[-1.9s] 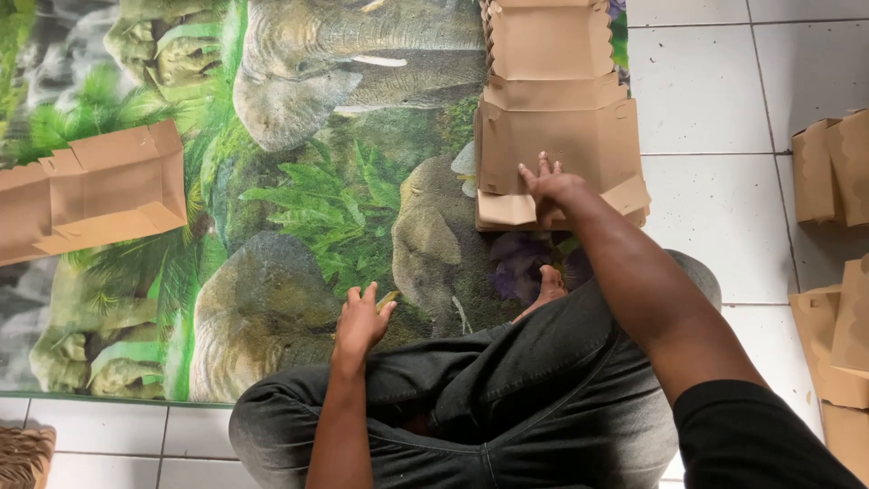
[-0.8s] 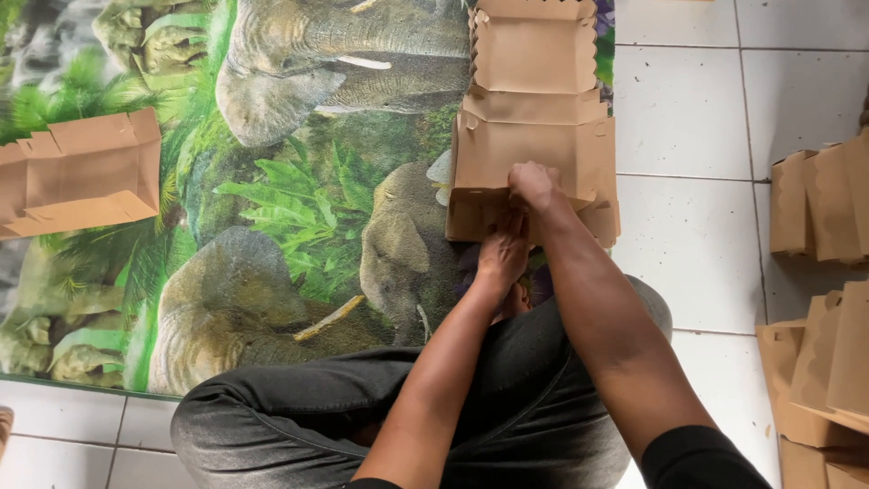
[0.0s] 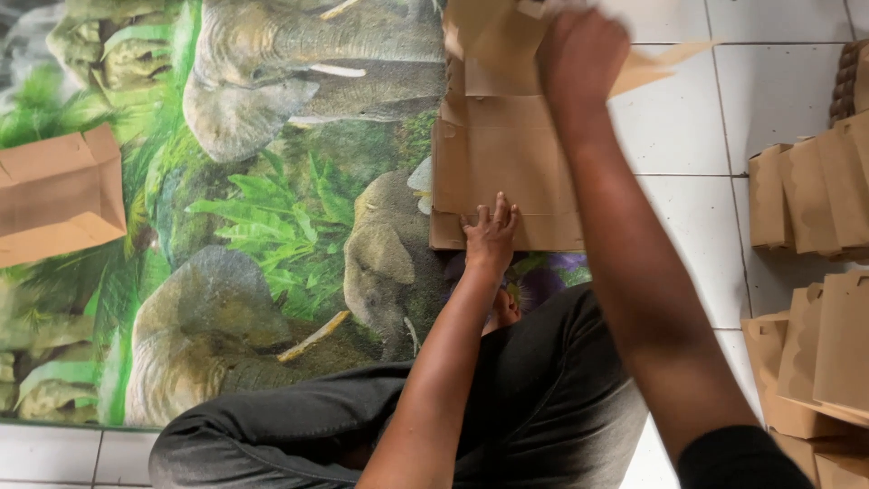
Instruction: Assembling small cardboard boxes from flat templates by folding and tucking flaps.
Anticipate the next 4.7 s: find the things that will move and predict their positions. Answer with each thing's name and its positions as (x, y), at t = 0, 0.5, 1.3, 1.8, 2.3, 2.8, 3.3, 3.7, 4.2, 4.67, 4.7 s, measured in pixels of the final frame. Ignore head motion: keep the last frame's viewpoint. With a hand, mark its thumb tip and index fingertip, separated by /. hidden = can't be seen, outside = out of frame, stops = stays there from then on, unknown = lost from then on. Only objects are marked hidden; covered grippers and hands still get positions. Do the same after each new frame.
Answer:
brown cardboard box template with scalloped lid: (550, 34) (503, 57) (298, 220) (304, 217) (298, 215) (292, 218) (300, 212) stops
left hand: (500, 235)/(515, 207) (509, 261)/(507, 227) (263, 334)/(256, 324) (323, 337)/(317, 310) (392, 337)/(386, 299) (371, 333)/(354, 279) (376, 336)/(374, 289) (380, 345)/(376, 289) (373, 335)/(378, 292) stops
right hand: (575, 33)/(564, 40) (384, 83)/(366, 59) (337, 322)/(318, 305) (363, 303)/(357, 285) (409, 280)/(417, 249) (379, 307)/(381, 291) (383, 305)/(383, 270) (385, 300)/(383, 267) (398, 329)/(395, 291) (402, 296)/(389, 266) (404, 294)/(390, 267)

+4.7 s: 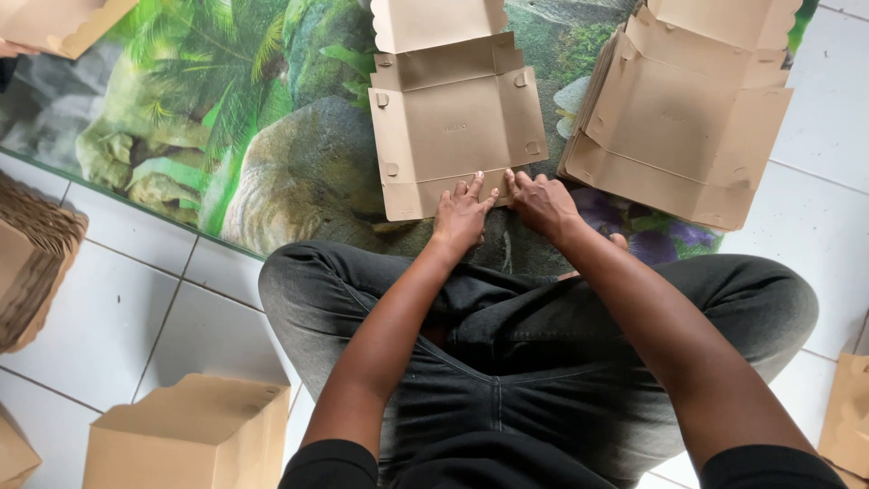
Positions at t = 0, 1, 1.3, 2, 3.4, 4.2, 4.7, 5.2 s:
left hand: (479, 235)/(497, 194) (481, 242)/(497, 203) (479, 250)/(495, 203) (401, 193)/(384, 194) (436, 211)/(434, 196) (416, 187)/(395, 193) (422, 225)/(405, 211) (421, 192)/(406, 204)
right hand: (516, 204)/(513, 172) (531, 199)/(511, 170) (515, 208)/(507, 188) (504, 231)/(483, 191) (489, 236)/(456, 189) (483, 218)/(455, 187) stops

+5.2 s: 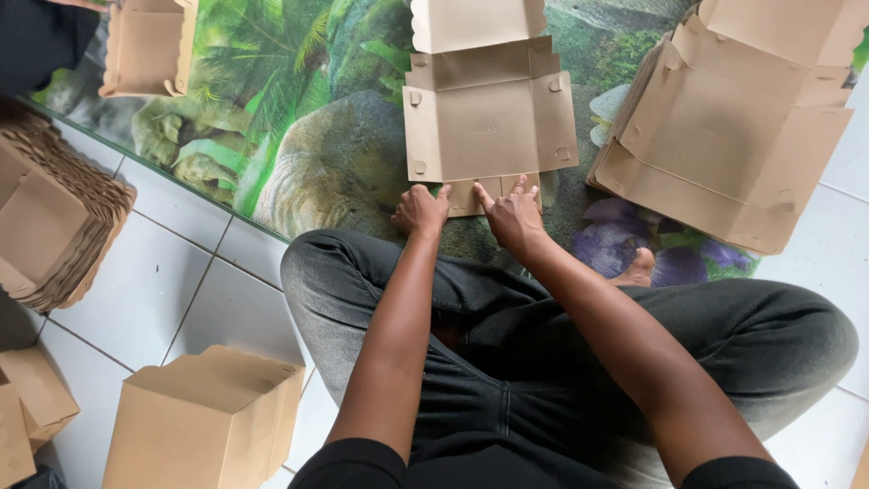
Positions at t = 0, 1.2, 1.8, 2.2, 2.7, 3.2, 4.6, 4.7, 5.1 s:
left hand: (445, 188)/(429, 199) (466, 104)/(459, 102) (427, 102)/(414, 95) (421, 87)/(425, 90) (471, 111)/(454, 91) (468, 107)/(458, 93) (474, 116)/(458, 98) (474, 116)/(459, 99) (474, 114)/(460, 88)
right hand: (505, 220)/(482, 185) (541, 99)/(551, 85) (546, 102)/(579, 62) (535, 86)/(538, 79) (523, 104)/(532, 82) (525, 116)/(527, 90) (516, 128)/(523, 105) (519, 128)/(523, 105) (506, 126)/(510, 104)

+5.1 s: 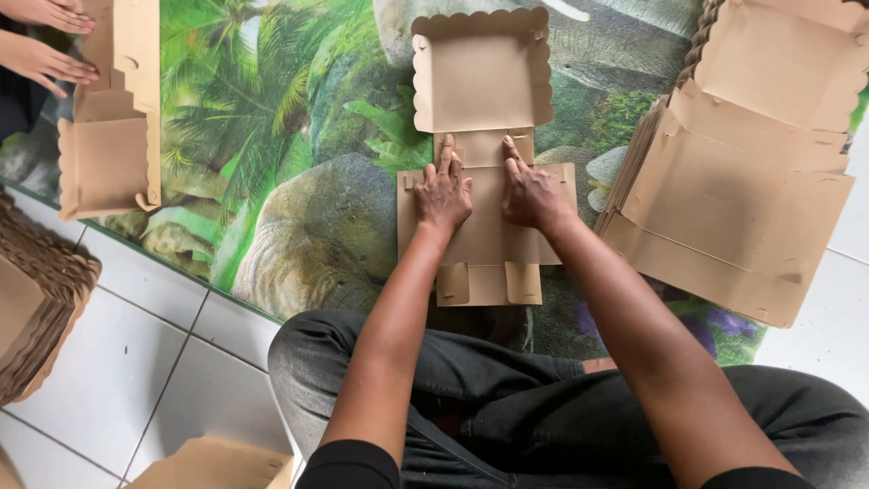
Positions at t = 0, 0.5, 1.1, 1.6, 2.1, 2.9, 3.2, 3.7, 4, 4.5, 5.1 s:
brown cardboard box template with scalloped lid: (485, 163) (483, 165) (485, 189) (491, 183) (489, 197) (489, 211) (488, 211) (492, 210) (489, 206) (487, 201) (484, 200)
left hand: (470, 183)/(454, 157) (472, 179)/(451, 156) (470, 267)/(444, 260) (475, 315)/(437, 287) (440, 305)/(435, 306) (491, 285)/(476, 270) (546, 318)/(523, 304) (552, 306)/(542, 303) (553, 305)/(540, 297) (553, 301)/(542, 276) (546, 288)/(538, 275)
right hand: (507, 203)/(510, 179) (503, 197)/(517, 170) (540, 301)/(550, 280) (521, 313)/(533, 262) (520, 325)/(551, 299) (546, 288)/(553, 299) (546, 289)/(551, 297) (568, 261)/(576, 262) (575, 276)/(584, 271) (569, 281)/(577, 266) (551, 272)/(563, 260)

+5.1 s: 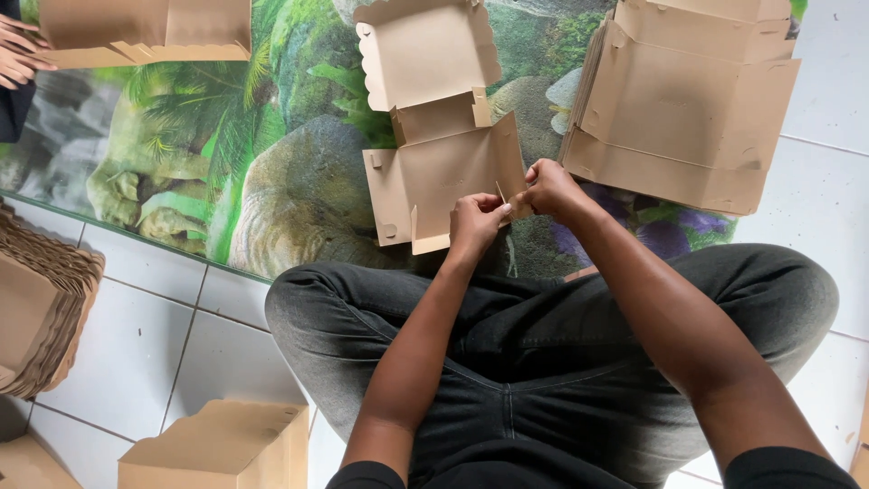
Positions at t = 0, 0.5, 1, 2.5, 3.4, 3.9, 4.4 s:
left hand: (510, 207)/(503, 198) (510, 209)/(504, 200) (507, 210)/(505, 197) (511, 212)/(507, 197) (503, 206)/(500, 194) (338, 205)/(320, 196) (415, 236)/(375, 203)
right hand: (516, 196)/(527, 182) (507, 203)/(524, 184) (505, 202)/(523, 174) (503, 202)/(496, 194) (516, 205)/(518, 199) (524, 194)/(553, 170) (440, 239)/(442, 217)

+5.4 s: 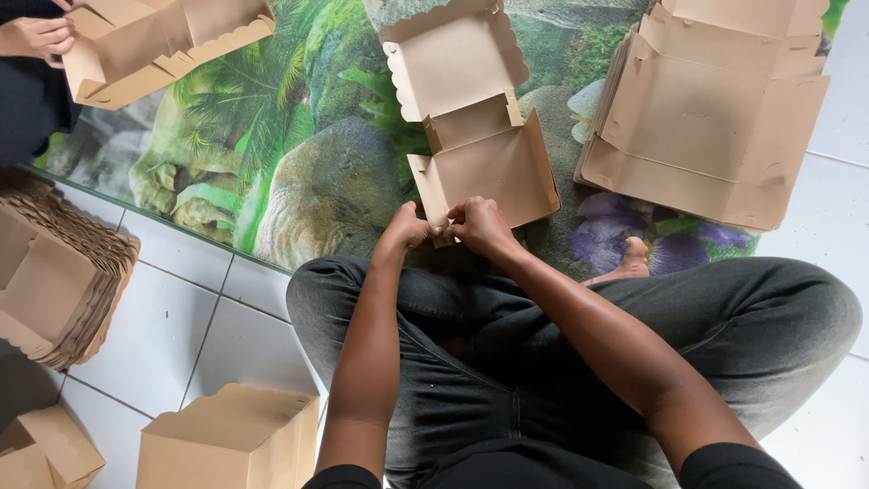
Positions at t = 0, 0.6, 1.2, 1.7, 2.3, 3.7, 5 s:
brown cardboard box template with scalloped lid: (474, 134) (474, 135) (471, 137) (471, 136) (471, 137) (467, 139) (470, 155)
left hand: (448, 232)/(433, 214) (449, 228)/(433, 212) (452, 233)/(439, 217) (463, 233)/(435, 203) (463, 226)/(434, 205) (447, 227)/(438, 228) (452, 178)/(437, 133)
right hand: (451, 231)/(448, 218) (449, 231)/(448, 217) (450, 235)/(450, 220) (457, 234)/(449, 219) (454, 225)/(447, 225) (523, 162)/(519, 146) (503, 176)/(503, 117)

